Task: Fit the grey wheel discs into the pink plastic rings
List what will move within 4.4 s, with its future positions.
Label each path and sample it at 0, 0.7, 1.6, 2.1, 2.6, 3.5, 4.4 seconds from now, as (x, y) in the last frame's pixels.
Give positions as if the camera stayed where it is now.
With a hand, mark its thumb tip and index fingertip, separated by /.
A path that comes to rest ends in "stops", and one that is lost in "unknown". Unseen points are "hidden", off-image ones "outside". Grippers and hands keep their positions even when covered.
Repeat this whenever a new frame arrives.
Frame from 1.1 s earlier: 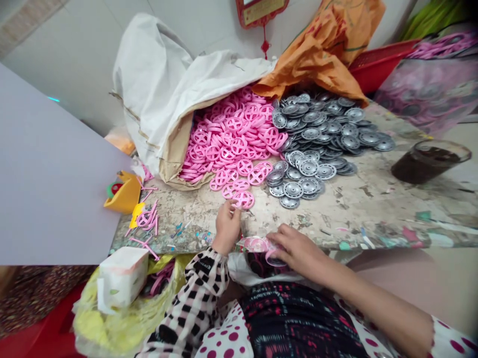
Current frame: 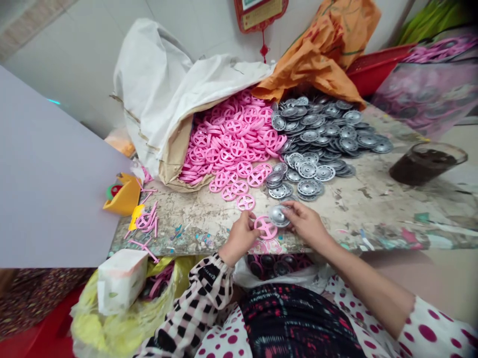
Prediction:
pink plastic ring: (265, 228) (268, 224) (275, 270) hidden hidden hidden hidden
grey wheel disc: (279, 216) (271, 224) hidden hidden hidden hidden hidden
pink plastic ring: (245, 203) (245, 203) (245, 202) (251, 204) (262, 212) (270, 231) hidden
grey wheel disc: (289, 200) (289, 200) (289, 200) (284, 210) (283, 211) (270, 234) hidden
left hand: (262, 232)/(256, 220) (272, 233)/(270, 223) (244, 211)/(244, 206) (251, 211)/(250, 212) (255, 214)/(253, 216) (269, 228)/(263, 226) (244, 199)/(247, 197)
right hand: (285, 207)/(281, 205) (274, 223)/(275, 214) (277, 231)/(273, 225) (284, 216)/(285, 214) (286, 206)/(288, 205) (272, 230)/(269, 228) (300, 195)/(299, 189)

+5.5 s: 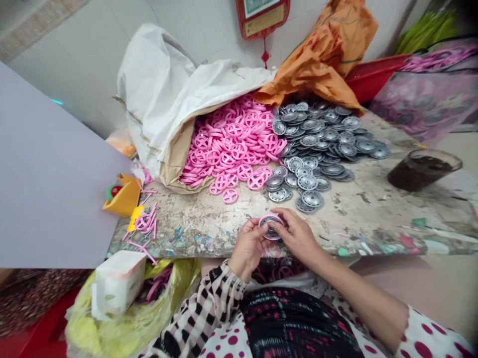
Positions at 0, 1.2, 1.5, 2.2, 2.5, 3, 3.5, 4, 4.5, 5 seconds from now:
pink plastic ring: (230, 196) (235, 203) (256, 212) (270, 227) (268, 245) hidden hidden hidden hidden hidden
grey wheel disc: (312, 199) (312, 195) (300, 201) (271, 231) (268, 248) hidden hidden hidden hidden hidden
grey wheel disc: hidden hidden hidden hidden hidden hidden hidden hidden (283, 200) (280, 224)
left hand: (269, 226)/(262, 223) (233, 209)/(235, 209) (248, 214)/(246, 215) (270, 226)/(263, 225) (268, 239)/(263, 237) (251, 192)/(254, 188) (266, 178)/(266, 170) (262, 206)/(261, 195) (260, 215)/(259, 201) (271, 163)/(266, 154)
right hand: (273, 222)/(271, 213) (309, 198)/(317, 188) (299, 198)/(301, 193) (271, 225)/(269, 220) (268, 244)/(266, 239) (270, 199)/(270, 185) (268, 192)/(268, 181) (278, 197)/(274, 191) (281, 211)/(277, 196) (279, 233)/(274, 217)

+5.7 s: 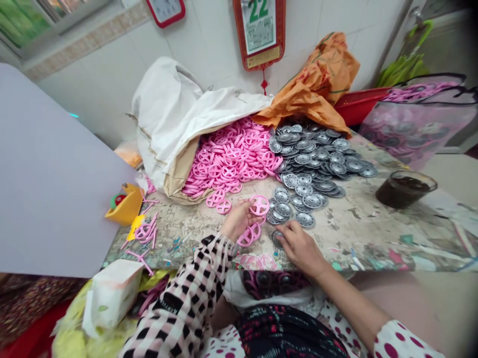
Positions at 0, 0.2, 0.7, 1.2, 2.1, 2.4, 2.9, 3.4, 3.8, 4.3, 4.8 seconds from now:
pink plastic ring: (259, 206) (260, 236) (261, 256) (264, 250) (263, 254) hidden hidden hidden hidden hidden hidden
grey wheel disc: (279, 239) (282, 235) (283, 229) (285, 231) (267, 257) hidden hidden hidden hidden hidden hidden
pink plastic ring: (246, 237) (246, 237) (246, 237) (246, 237) (246, 237) (244, 236) (248, 239) (251, 237) (258, 242) hidden hidden
grey wheel disc: hidden hidden (283, 210) (283, 210) (283, 210) (283, 210) (280, 211) (253, 239) (260, 246) hidden hidden
left hand: (256, 201)/(255, 202) (255, 226)/(252, 225) (261, 245)/(256, 242) (261, 243)/(256, 242) (269, 253)/(263, 251) (241, 241)/(238, 236) (251, 243)/(243, 232) (256, 238)/(253, 232) (258, 241)/(258, 237) (247, 238)/(248, 234) (250, 234)/(250, 236)
right hand: (279, 237)/(275, 228) (282, 232)/(279, 226) (283, 227)/(282, 221) (287, 227)/(286, 221) (270, 252)/(266, 249) (267, 275)/(260, 271) (281, 211)/(282, 208) (259, 233)/(257, 226) (261, 238)/(257, 235) (269, 243)/(267, 237) (279, 215)/(280, 207)

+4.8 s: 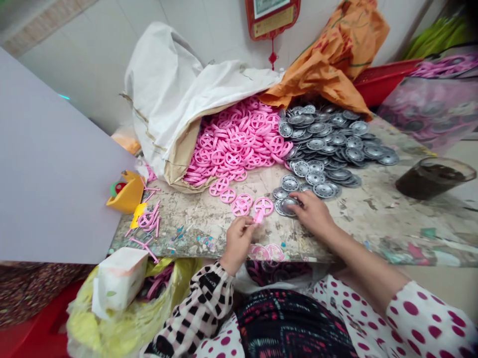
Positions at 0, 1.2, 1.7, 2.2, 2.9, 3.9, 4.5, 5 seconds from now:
pink plastic ring: (240, 207) (239, 208) (232, 204) (264, 228) hidden hidden hidden hidden
grey wheel disc: (282, 208) (282, 208) (284, 208) (267, 228) hidden hidden hidden hidden
pink plastic ring: (264, 206) (264, 206) (264, 206) (264, 206) (264, 206) (273, 218) (274, 241) hidden
grey wheel disc: hidden hidden hidden (289, 207) (289, 207) (275, 220) (274, 244) hidden
left hand: (256, 224)/(256, 227) (240, 213)/(234, 203) (239, 206)/(233, 200) (263, 221)/(265, 220) (255, 219)/(259, 217) (268, 221)/(264, 219) (270, 230)/(266, 222) (244, 208)/(247, 206)
right hand: (288, 205)/(288, 197) (271, 248)/(268, 245) (286, 207)/(284, 200) (270, 224)/(270, 215) (272, 255)/(268, 255) (281, 218)/(283, 214) (274, 240)/(269, 235) (295, 223)/(292, 218)

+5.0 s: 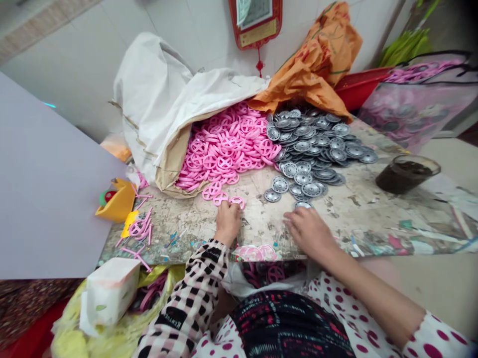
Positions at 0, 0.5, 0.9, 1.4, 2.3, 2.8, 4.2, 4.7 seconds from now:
pink plastic ring: (237, 203) (245, 207) (266, 232) (271, 236) hidden hidden hidden hidden
grey wheel disc: (303, 206) (300, 209) (266, 230) (271, 240) hidden hidden hidden hidden
pink plastic ring: (220, 199) (220, 199) (220, 199) (220, 199) (239, 215) (251, 227) (268, 225) (267, 232)
grey wheel disc: (272, 196) (272, 196) (272, 196) (272, 196) (272, 199) (270, 203) (268, 227) (267, 236)
left hand: (237, 212)/(239, 209) (244, 213)/(243, 215) (269, 228)/(264, 223) (272, 237)/(263, 233) (240, 222)/(242, 222) (252, 232)/(247, 220) (269, 224)/(261, 221) (266, 227)/(266, 229)
right hand: (286, 223)/(283, 218) (305, 209)/(300, 204) (273, 223)/(268, 215) (273, 230)/(270, 228) (271, 216)/(267, 207) (271, 205)/(267, 197) (271, 222)/(271, 210) (268, 229)/(265, 225)

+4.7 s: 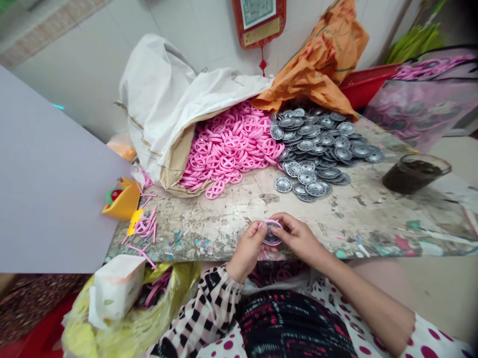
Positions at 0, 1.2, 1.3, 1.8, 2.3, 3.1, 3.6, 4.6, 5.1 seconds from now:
pink plastic ring: hidden hidden hidden hidden (242, 222) (262, 233) (273, 223) (280, 263) hidden
grey wheel disc: hidden hidden hidden hidden (304, 199) (298, 218) (275, 225) hidden hidden
pink plastic ring: hidden hidden hidden (232, 193) (248, 212) stops
left hand: (270, 225)/(270, 227) (225, 187)/(220, 179) (228, 186)/(223, 179) (235, 199)/(233, 196) (254, 230)/(250, 218) (268, 245)/(263, 231) (269, 218)/(268, 220) (273, 226)/(274, 221) (273, 227)/(276, 225)
right hand: (272, 228)/(269, 224) (268, 251)/(266, 246) (268, 250)/(265, 245) (270, 249)/(267, 246) (297, 205)/(295, 200) (304, 209)/(301, 206) (280, 222)/(279, 215) (277, 260)/(272, 250) (308, 184)/(314, 177)

